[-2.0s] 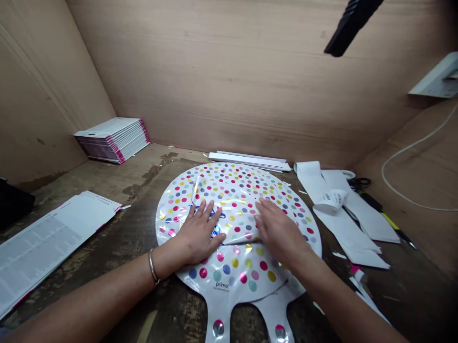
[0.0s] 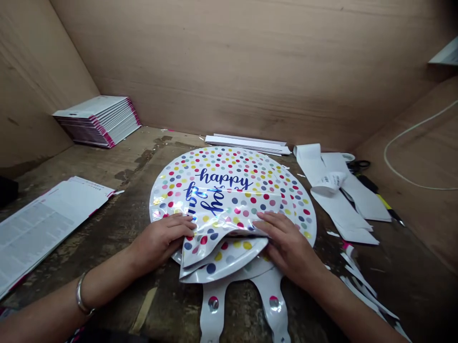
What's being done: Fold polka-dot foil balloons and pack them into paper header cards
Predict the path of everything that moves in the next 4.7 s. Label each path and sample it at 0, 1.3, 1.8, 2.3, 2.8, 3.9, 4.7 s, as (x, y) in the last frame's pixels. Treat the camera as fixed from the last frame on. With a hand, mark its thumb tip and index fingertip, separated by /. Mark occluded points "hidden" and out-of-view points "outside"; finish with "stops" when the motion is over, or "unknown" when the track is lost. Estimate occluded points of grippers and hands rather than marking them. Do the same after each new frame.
polka-dot foil birthday balloon: (225, 232) (220, 211) (233, 211) (242, 212) (243, 215) (223, 242) (225, 209)
left hand: (185, 237)/(195, 238) (189, 210)/(191, 207) (216, 209)/(221, 193) unknown
right hand: (268, 241)/(252, 228) (250, 212)/(253, 222) (251, 210)/(252, 215) (268, 214)/(271, 201) (233, 199)/(237, 197) (245, 252)/(229, 230) (245, 223)/(249, 228)

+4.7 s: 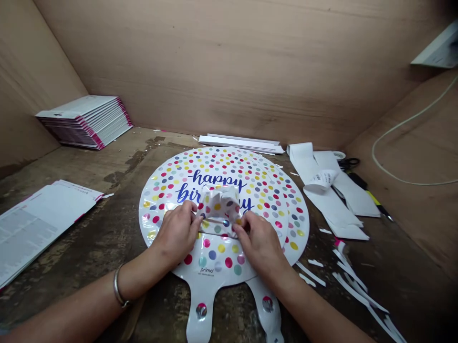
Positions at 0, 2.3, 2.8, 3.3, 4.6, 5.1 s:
polka-dot foil birthday balloon: (218, 210) hidden (293, 229) (228, 237) hidden hidden
white printed paper header card: (39, 222) outside (212, 250) (197, 238) (218, 249) (210, 233)
left hand: (200, 217)/(197, 215) (26, 245)/(48, 232) (208, 289)/(221, 219) (209, 288)/(213, 211) (209, 286)/(231, 240) (206, 247)/(214, 235)

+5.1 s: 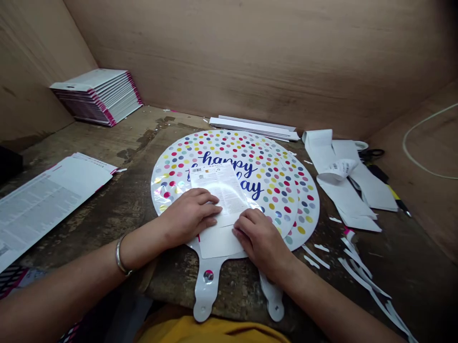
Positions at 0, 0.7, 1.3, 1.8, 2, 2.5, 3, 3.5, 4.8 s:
white printed paper header card: (220, 210) (216, 210) (220, 208) (222, 207) (221, 206) (221, 207) (225, 206) (227, 206) (221, 199)
left hand: (215, 223)/(223, 212) (209, 236)/(217, 207) (210, 232)/(221, 202) (209, 231)/(222, 202) (209, 232)/(223, 201) (209, 231)/(223, 201) (208, 228)/(224, 207) (207, 228)/(223, 212) (210, 226)/(210, 225)
right hand: (240, 229)/(236, 233) (221, 229)/(215, 231) (227, 228)/(218, 229) (229, 224)/(221, 224) (218, 220)/(215, 227) (218, 221)/(219, 225) (306, 240)/(296, 219) (252, 227)/(254, 203) (241, 225)/(245, 231)

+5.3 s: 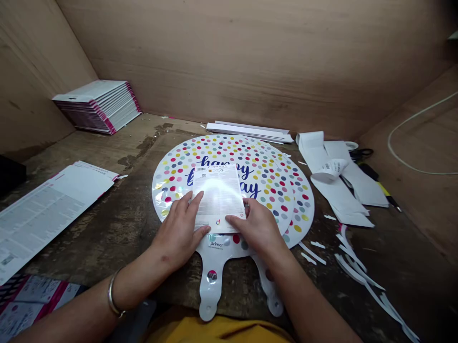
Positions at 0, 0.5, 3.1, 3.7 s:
white printed paper header card: (218, 199) (220, 196) (87, 82) (87, 82)
polka-dot foil birthday balloon: (223, 167) (223, 167) (225, 182) (224, 187)
left hand: (205, 226)/(200, 194) (228, 222)/(223, 204) (167, 169)/(176, 157) (203, 232)/(195, 234)
right hand: (230, 216)/(238, 205) (259, 220)/(252, 213) (230, 213)/(219, 211) (253, 236)/(243, 221)

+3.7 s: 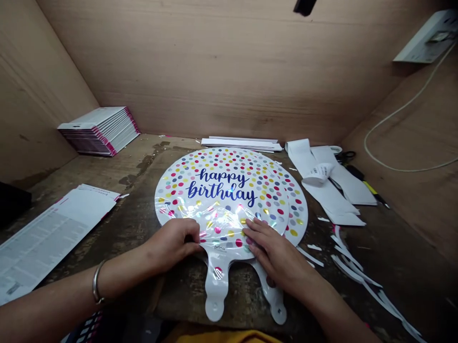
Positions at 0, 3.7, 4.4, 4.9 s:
polka-dot foil birthday balloon: (220, 198) (235, 186) (228, 200) (226, 175)
right hand: (251, 244)/(241, 230) (265, 222)/(251, 203) (282, 222)/(264, 207) (273, 180)/(279, 190)

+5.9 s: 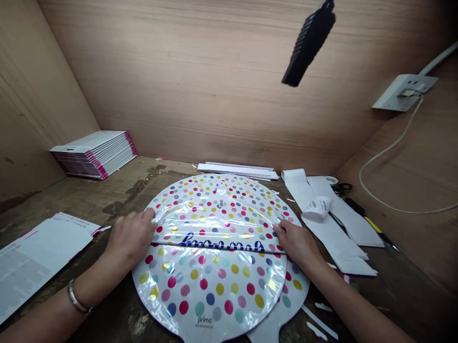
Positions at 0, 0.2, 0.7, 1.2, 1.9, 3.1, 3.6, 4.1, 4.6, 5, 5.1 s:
polka-dot foil birthday balloon: (217, 219) (213, 218) (215, 218) (220, 218) (223, 220) (229, 241) (210, 290) (207, 235) (202, 234) (206, 237) (208, 238)
left hand: (162, 224)/(160, 219) (213, 260)/(220, 234) (222, 277)/(226, 247) (159, 250)/(150, 225) (221, 253)/(224, 241) (213, 256)/(220, 253) (175, 306)/(185, 287) unknown
right hand: (275, 225)/(279, 233) (275, 226)/(278, 231) (294, 259)/(292, 237) (262, 263)/(255, 242) (242, 277)/(235, 244) outside/(240, 280) (257, 281)/(243, 259) (249, 242)/(244, 246) (244, 235)/(249, 245) (249, 239)/(254, 248) (250, 238)/(255, 247)

